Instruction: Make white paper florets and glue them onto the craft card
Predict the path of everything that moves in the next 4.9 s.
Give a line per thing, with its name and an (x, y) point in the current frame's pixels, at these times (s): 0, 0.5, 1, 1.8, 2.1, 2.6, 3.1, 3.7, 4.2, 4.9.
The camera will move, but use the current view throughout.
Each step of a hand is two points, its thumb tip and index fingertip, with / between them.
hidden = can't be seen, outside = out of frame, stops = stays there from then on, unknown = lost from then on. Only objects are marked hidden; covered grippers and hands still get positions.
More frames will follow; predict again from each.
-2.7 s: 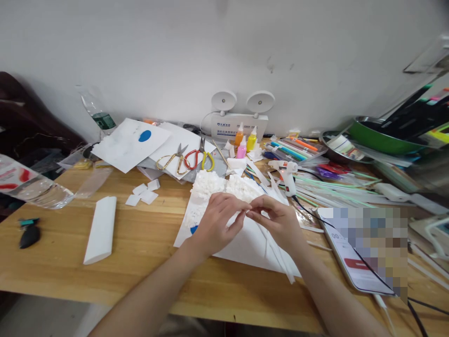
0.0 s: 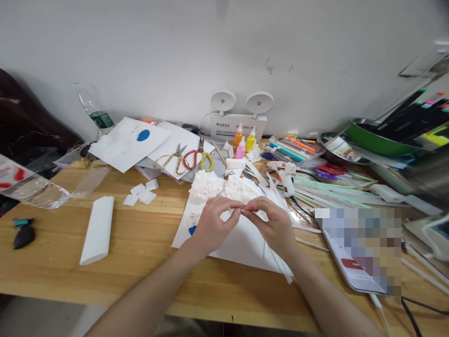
left hand: (239, 209)/(247, 208) (241, 211)/(250, 208) (243, 212)/(251, 205) (240, 208)/(244, 209) (240, 209)/(247, 208) (240, 209)/(246, 207) (243, 210)/(249, 207) (240, 208)/(243, 208) (236, 209)/(238, 213) (240, 209)/(242, 211)

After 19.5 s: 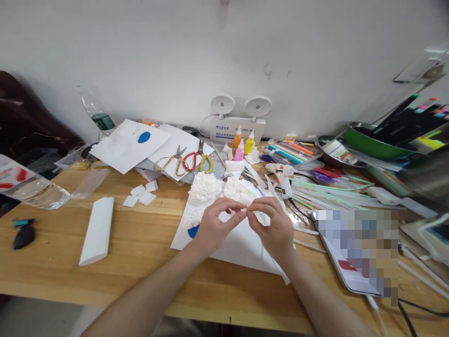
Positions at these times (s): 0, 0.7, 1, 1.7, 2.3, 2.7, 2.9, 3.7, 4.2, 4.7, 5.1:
small white paper floret: (246, 212) (240, 205) (238, 205) (232, 197) (231, 196) (236, 201) stops
white hot glue gun: (282, 171) (282, 171) (281, 171) (335, 160) (308, 208) (288, 216) stops
left hand: (246, 212)/(248, 210) (239, 206)/(239, 208) (239, 205)/(238, 207) (232, 199)/(232, 198) (231, 198)/(230, 196) (237, 203)/(235, 203) (239, 204)/(236, 205) (239, 204)/(236, 205) (239, 205)/(237, 206) (238, 204)/(236, 204) (237, 203)/(236, 202)
right hand: (249, 212)/(249, 211) (268, 196)/(264, 196) (280, 179)/(289, 178) (302, 171)/(298, 174) (279, 216)/(275, 225) (270, 227)/(267, 233) (267, 227)/(266, 232) (272, 229)/(272, 234) (268, 228)/(270, 233) stops

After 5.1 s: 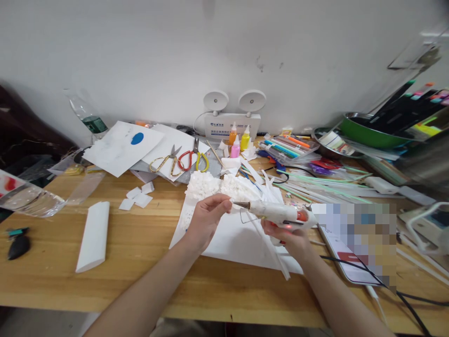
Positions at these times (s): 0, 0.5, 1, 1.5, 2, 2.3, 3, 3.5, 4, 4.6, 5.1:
small white paper floret: (232, 201) (233, 203) (231, 201) (229, 200) (223, 196) (220, 195) (223, 195) (221, 194) (211, 187) (201, 213) (209, 218)
white hot glue gun: (279, 213) (281, 213) (280, 213) (280, 211) (297, 171) (274, 163) (281, 168) stops
smartphone with lit screen: (346, 242) (346, 242) (346, 242) (346, 242) (346, 242) (346, 242) (345, 242) (343, 240) (361, 222) (381, 237) (381, 237)
left hand: (232, 202)/(231, 201) (232, 204)/(233, 203) (230, 203)/(231, 202) (228, 201)/(229, 200) (223, 198)/(223, 197) (221, 198)/(222, 197) (222, 198)/(223, 197) (219, 197)/(220, 195) (210, 192)/(210, 189) (197, 217)/(203, 221) (206, 221)/(210, 228)
right hand: (264, 226)/(268, 231) (266, 226)/(269, 232) (264, 226)/(269, 231) (264, 223)/(267, 229) (277, 179)/(277, 174) (267, 169)/(270, 170) (332, 214)/(353, 207) (328, 242)/(367, 221) (347, 230)/(389, 217) (294, 238)/(290, 233) (302, 231)/(296, 225)

